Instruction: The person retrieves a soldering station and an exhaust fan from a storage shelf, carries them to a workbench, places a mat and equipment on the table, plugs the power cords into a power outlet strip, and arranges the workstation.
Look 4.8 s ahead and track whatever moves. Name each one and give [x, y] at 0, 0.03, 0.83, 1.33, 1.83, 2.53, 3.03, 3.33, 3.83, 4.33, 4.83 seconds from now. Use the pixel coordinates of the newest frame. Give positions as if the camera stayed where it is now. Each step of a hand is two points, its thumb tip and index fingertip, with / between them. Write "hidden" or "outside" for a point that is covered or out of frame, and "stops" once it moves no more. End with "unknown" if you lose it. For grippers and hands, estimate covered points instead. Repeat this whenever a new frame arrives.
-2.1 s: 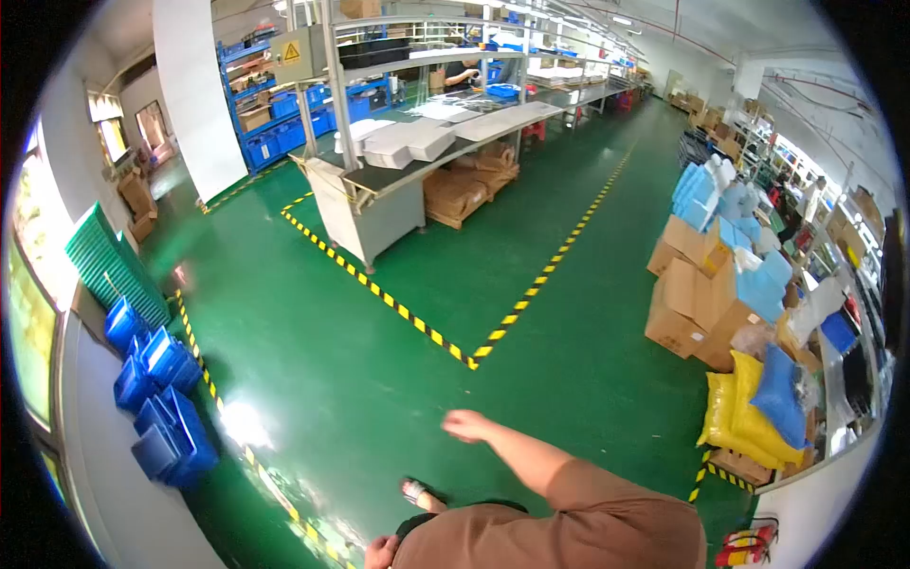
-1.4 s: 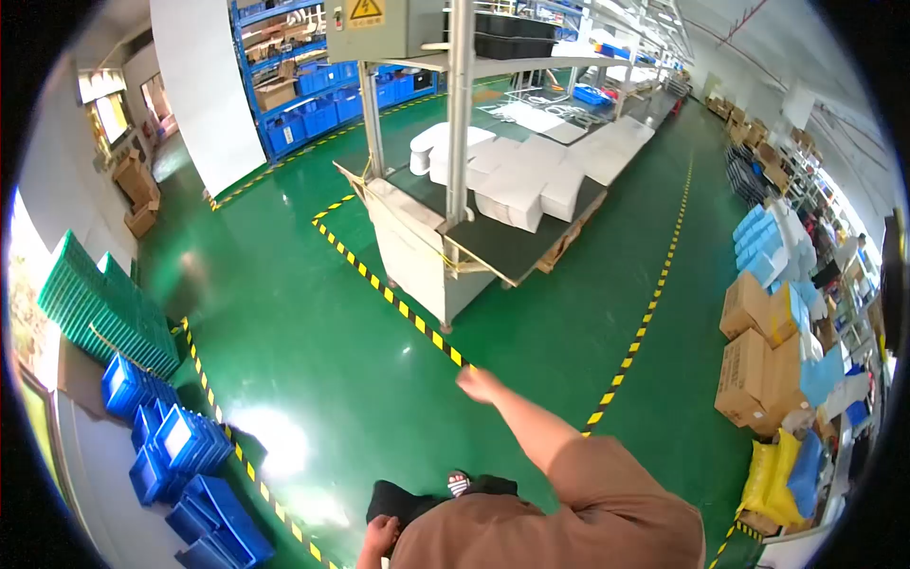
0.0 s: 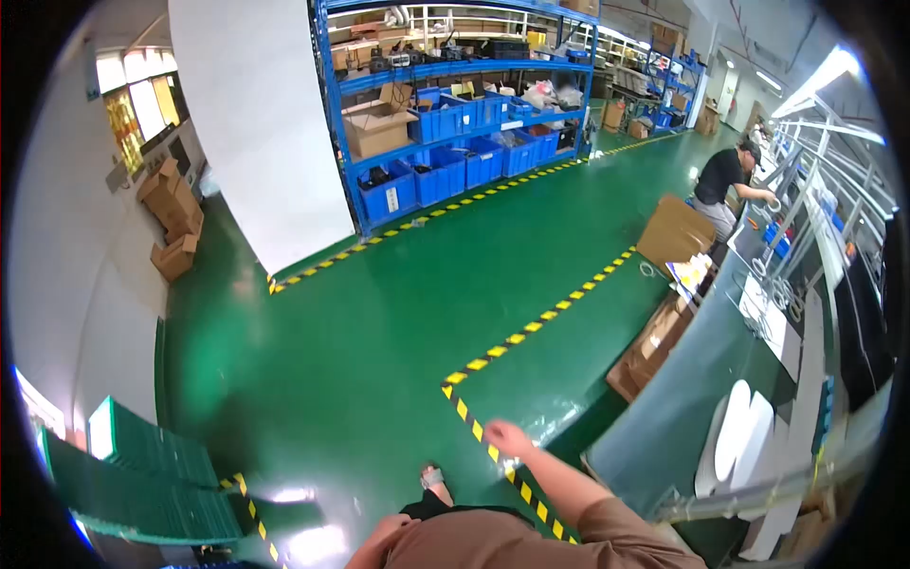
left hand: [420, 522]/[411, 529] [416, 510]/[407, 518] [415, 292]/[410, 301] [425, 192]/[418, 198] [450, 155]/[446, 161] [458, 107]/[457, 108] [474, 60]/[466, 59] [475, 59]/[467, 59] [473, 57]/[466, 57] [469, 51]/[471, 53] [476, 55]/[477, 58]
right hand: [488, 435]/[489, 433] [495, 437]/[497, 437] [500, 204]/[502, 209] [528, 256]/[528, 257] [500, 129]/[500, 132] [476, 53]/[481, 57] [474, 54]/[478, 57] [474, 52]/[477, 56] [474, 51]/[474, 56] [483, 50]/[481, 53] [488, 53]/[484, 57]

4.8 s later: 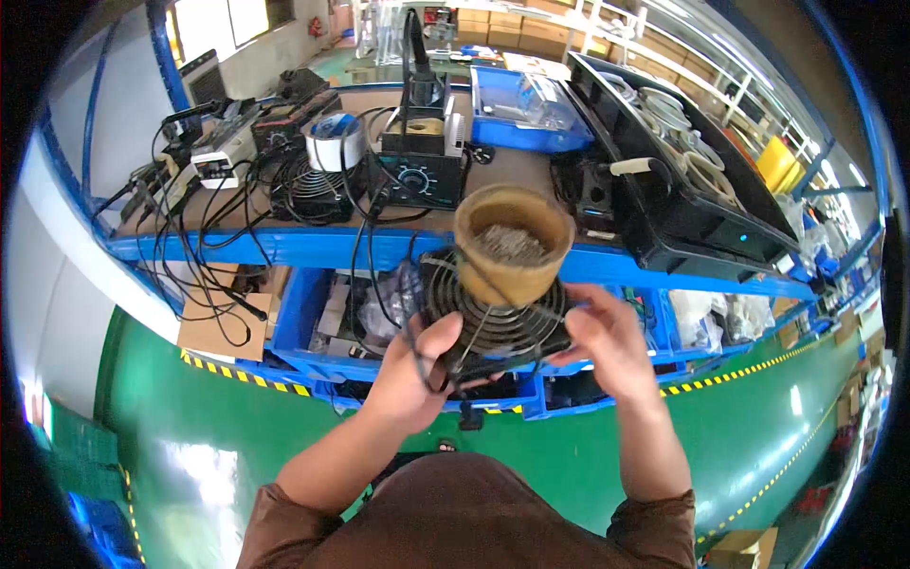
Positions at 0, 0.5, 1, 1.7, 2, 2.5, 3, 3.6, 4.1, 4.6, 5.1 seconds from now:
black exhaust fan with brown cup on its grille: [498, 294] [332, 395] [273, 415] [274, 399] [274, 398] [272, 402] [275, 396] [274, 393] [279, 394] [282, 396] [292, 400]
black soldering station with iron and sponge: [419, 158] [419, 158] [419, 158] [427, 158] [415, 154] [411, 152] [410, 153] [402, 153] [400, 155] [420, 157] [419, 149]
left hand: [455, 315]/[479, 305] [297, 432]/[318, 401] [246, 448]/[266, 424] [245, 429]/[265, 411] [245, 427]/[264, 411] [245, 430]/[263, 413] [246, 422]/[264, 408] [242, 416]/[263, 402] [250, 420]/[269, 402] [257, 425]/[274, 408] [267, 434]/[283, 415]
right hand: [571, 314]/[557, 290] [489, 144]/[498, 144] [476, 130]/[475, 148] [451, 126]/[458, 160] [437, 122]/[445, 149] [432, 119]/[445, 138] [431, 121]/[438, 142] [426, 116]/[429, 131] [420, 121]/[455, 134] [447, 123]/[474, 130] [435, 117]/[478, 137]

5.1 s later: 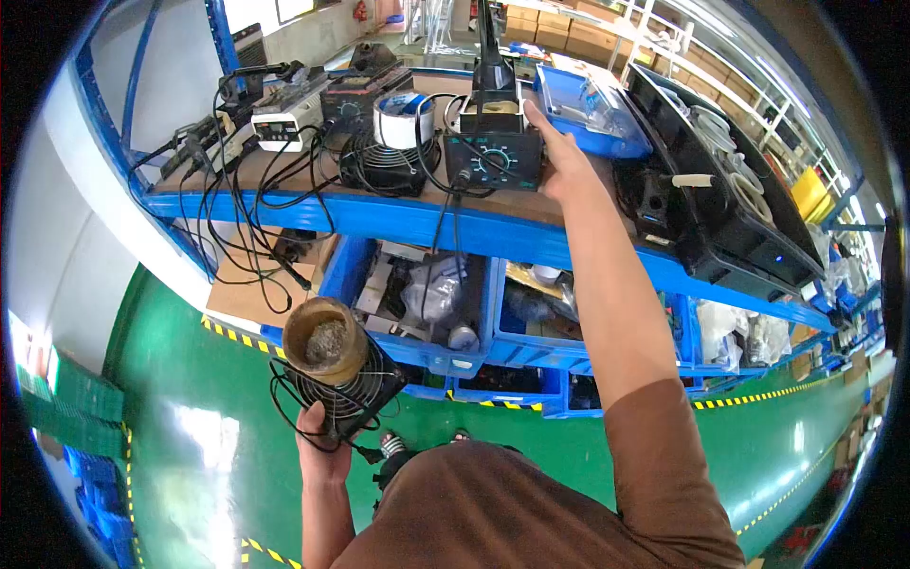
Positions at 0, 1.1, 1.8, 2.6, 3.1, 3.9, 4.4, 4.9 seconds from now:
black exhaust fan with brown cup on its grille: [338, 371] [344, 370] [334, 374] outside outside hidden hidden hidden
black soldering station with iron and sponge: [493, 138] [516, 140] [490, 241] [254, 512] [178, 536] hidden hidden hidden
left hand: [315, 404]/[332, 386] [319, 402]/[339, 385] [306, 409]/[326, 389] outside outside unknown
right hand: [524, 109]/[552, 135] [555, 118]/[538, 123] [546, 212]/[518, 196] [248, 508]/[243, 467] [156, 516]/[159, 516] unknown

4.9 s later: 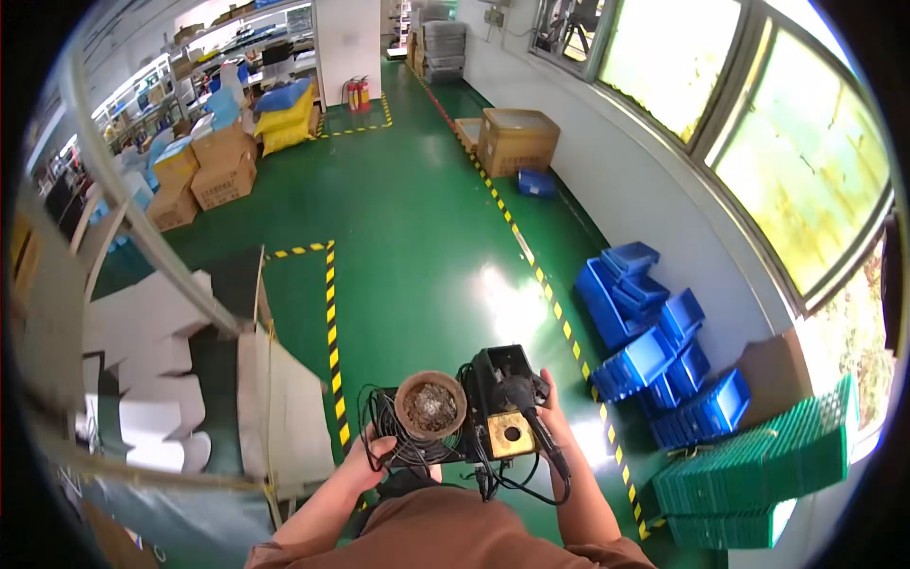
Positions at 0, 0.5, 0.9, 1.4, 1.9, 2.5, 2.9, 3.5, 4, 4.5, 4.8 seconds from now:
black exhaust fan with brown cup on its grille: [422, 422] [460, 196] [445, 122] [447, 84] [428, 59] [429, 44] [422, 36] [417, 27] [406, 25] [397, 22] [386, 20]
black soldering station with iron and sponge: [505, 405] [508, 190] [479, 120] [473, 86] [447, 63] [450, 52] [445, 50] [433, 34] [418, 27] [408, 24] [397, 25]
left hand: [396, 440]/[404, 416] [445, 196]/[447, 198] [437, 120]/[436, 125] [438, 82]/[439, 86] [423, 58]/[423, 61] [424, 42]/[424, 46] [418, 35]/[419, 39] [414, 26]/[415, 29] [403, 25]/[403, 27] [394, 22]/[395, 24] [384, 20]/[384, 22]
right hand: [531, 410]/[546, 370] [525, 185]/[532, 182] [490, 113]/[495, 115] [480, 81]/[481, 82] [452, 57]/[455, 60] [455, 49]/[452, 51] [449, 45]/[447, 49] [437, 31]/[434, 33] [421, 25]/[418, 27] [411, 22]/[409, 24] [398, 22]/[396, 24]

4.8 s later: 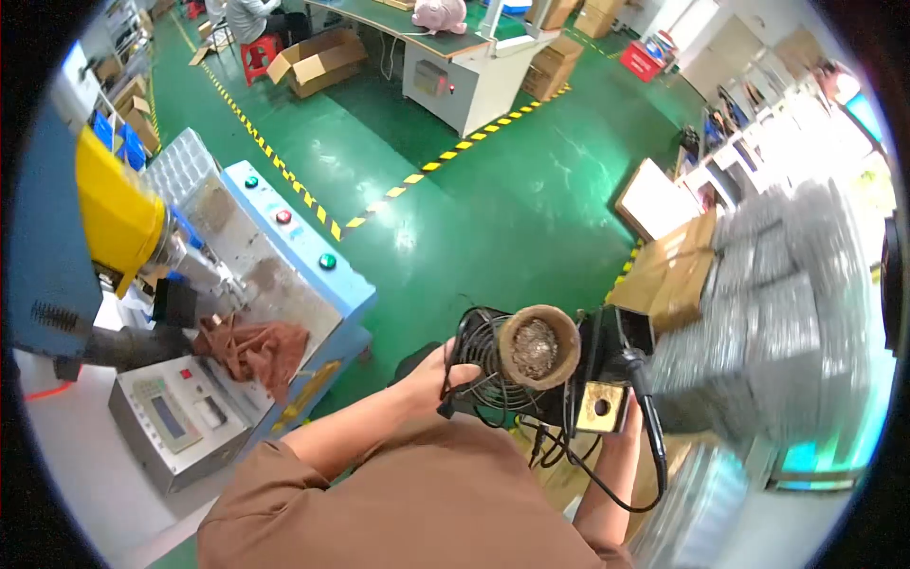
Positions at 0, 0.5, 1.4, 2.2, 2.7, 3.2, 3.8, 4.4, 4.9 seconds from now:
black exhaust fan with brown cup on its grille: [518, 361] [442, 115] [285, 41] [210, 28] [175, 33] [163, 35] [154, 32] [151, 28] [155, 23]
black soldering station with iron and sponge: [606, 376] [514, 127] [312, 19] [228, 9] [191, 18] [176, 21] [167, 21] [162, 19] [164, 14]
left hand: [480, 370]/[492, 340] [418, 116]/[423, 121] [282, 41]/[278, 48] [205, 26]/[204, 34] [171, 33]/[172, 37] [159, 34]/[160, 39] [149, 33]/[152, 36] [148, 28]/[150, 30] [151, 23]/[153, 25]
right hand: [632, 361]/[615, 350] [520, 114]/[531, 106] [321, 5]/[320, 11] outside/[235, 5] [197, 10]/[200, 12] [180, 13]/[184, 16] [169, 15]/[175, 16] stops

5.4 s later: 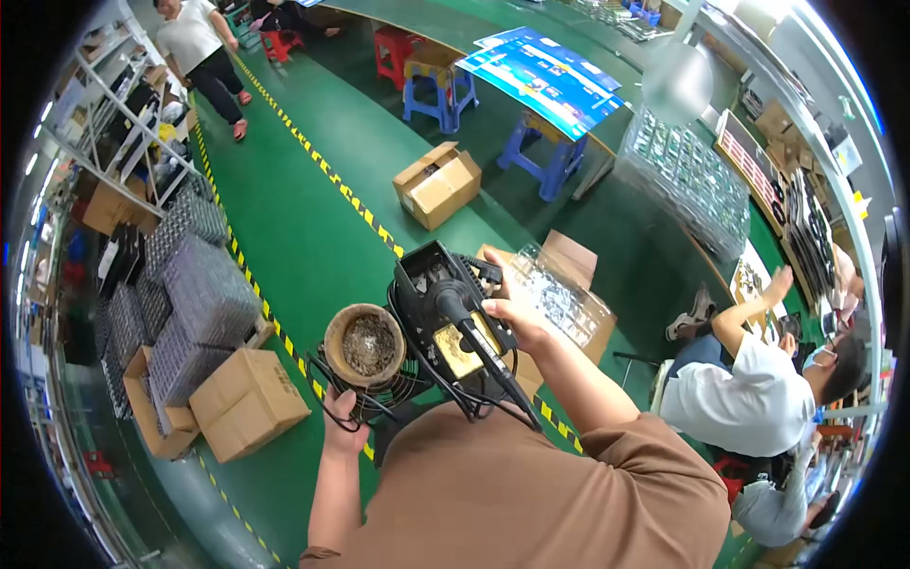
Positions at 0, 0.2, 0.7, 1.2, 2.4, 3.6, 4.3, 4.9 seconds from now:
black exhaust fan with brown cup on its grille: [370, 364] [344, 254] [371, 109] [443, 44] [485, 28] [519, 36] [527, 49] [539, 70]
black soldering station with iron and sponge: [451, 317] [420, 224] [434, 116] [489, 60] [525, 53] [606, 96] stops
left hand: [352, 394]/[355, 363] [320, 268]/[330, 251] [348, 104]/[368, 109] [428, 35]/[442, 47] [475, 18]/[484, 28] [512, 23]/[514, 36] [516, 35]/[520, 48] [527, 59]/[531, 66]
right hand: [485, 308]/[491, 254] [445, 210]/[465, 178] [446, 112]/[480, 109] [500, 55]/[524, 63] [532, 51]/[550, 69] [618, 96]/[634, 113] [620, 98]/[633, 118] [586, 122]/[590, 128]

